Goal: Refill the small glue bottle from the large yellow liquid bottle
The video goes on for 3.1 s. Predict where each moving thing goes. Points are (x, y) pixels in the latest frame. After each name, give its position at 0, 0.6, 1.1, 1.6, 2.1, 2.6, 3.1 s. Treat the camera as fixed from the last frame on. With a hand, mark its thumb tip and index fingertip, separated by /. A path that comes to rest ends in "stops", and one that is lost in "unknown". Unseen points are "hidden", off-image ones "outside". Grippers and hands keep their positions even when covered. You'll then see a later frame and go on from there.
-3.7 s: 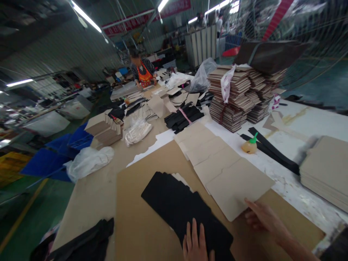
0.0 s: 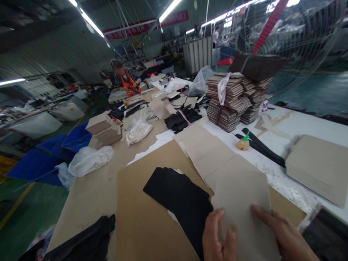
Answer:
black-and-beige panel: (244, 214) (254, 202) (252, 198) stops
left hand: (226, 227)/(219, 213) (192, 232)/(193, 220) (193, 241)/(194, 224) stops
right hand: (256, 216)/(249, 210) (266, 206)/(266, 206) (246, 210)/(245, 205) (208, 212)/(209, 213) (207, 212)/(205, 204) (203, 206)/(201, 199) (194, 197)/(190, 187)

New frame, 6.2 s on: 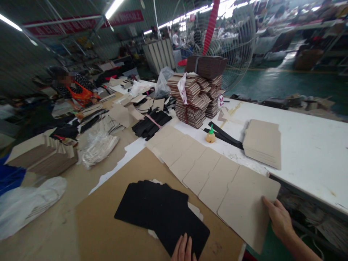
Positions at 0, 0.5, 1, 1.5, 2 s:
black-and-beige panel: (179, 225) (179, 225) (171, 236) outside outside
stack of black-and-beige panels: (148, 204) (148, 204) (146, 211) outside outside

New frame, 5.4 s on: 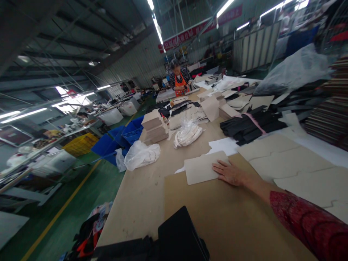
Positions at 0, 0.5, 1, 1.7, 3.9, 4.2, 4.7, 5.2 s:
black-and-beige panel: hidden hidden outside outside (223, 186) stops
right hand: (219, 176)/(212, 169) (228, 173)/(221, 166) (220, 212)/(211, 203) outside (210, 212)/(207, 207) outside/(205, 255) outside/(205, 244) outside/(180, 254)

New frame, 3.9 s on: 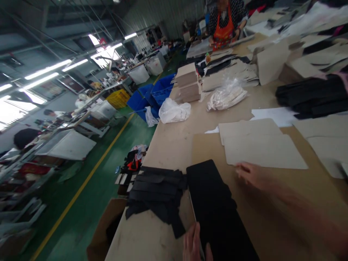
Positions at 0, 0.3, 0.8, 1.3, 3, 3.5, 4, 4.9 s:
black-and-beige panel: (219, 214) (219, 217) (219, 220) (218, 221) (280, 182) (279, 177) (277, 173) (277, 173)
right hand: (237, 167)/(234, 163) (228, 201)/(223, 192) (228, 198)/(225, 186) (197, 206)/(203, 185) (290, 200)/(294, 200) (287, 193)/(292, 193) (271, 209)/(272, 213) (218, 187)/(220, 184)

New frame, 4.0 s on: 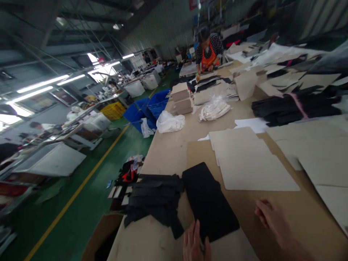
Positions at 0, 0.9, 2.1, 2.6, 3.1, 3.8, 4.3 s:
black-and-beige panel: (212, 207) (208, 208) (210, 206) (245, 210) (252, 209) (274, 212) (271, 202)
right hand: (253, 200)/(255, 204) (211, 188)/(213, 186) (207, 191)/(209, 189) (257, 194)/(253, 198) (266, 194)/(257, 186) (270, 191)/(264, 190) (264, 181)/(256, 178)

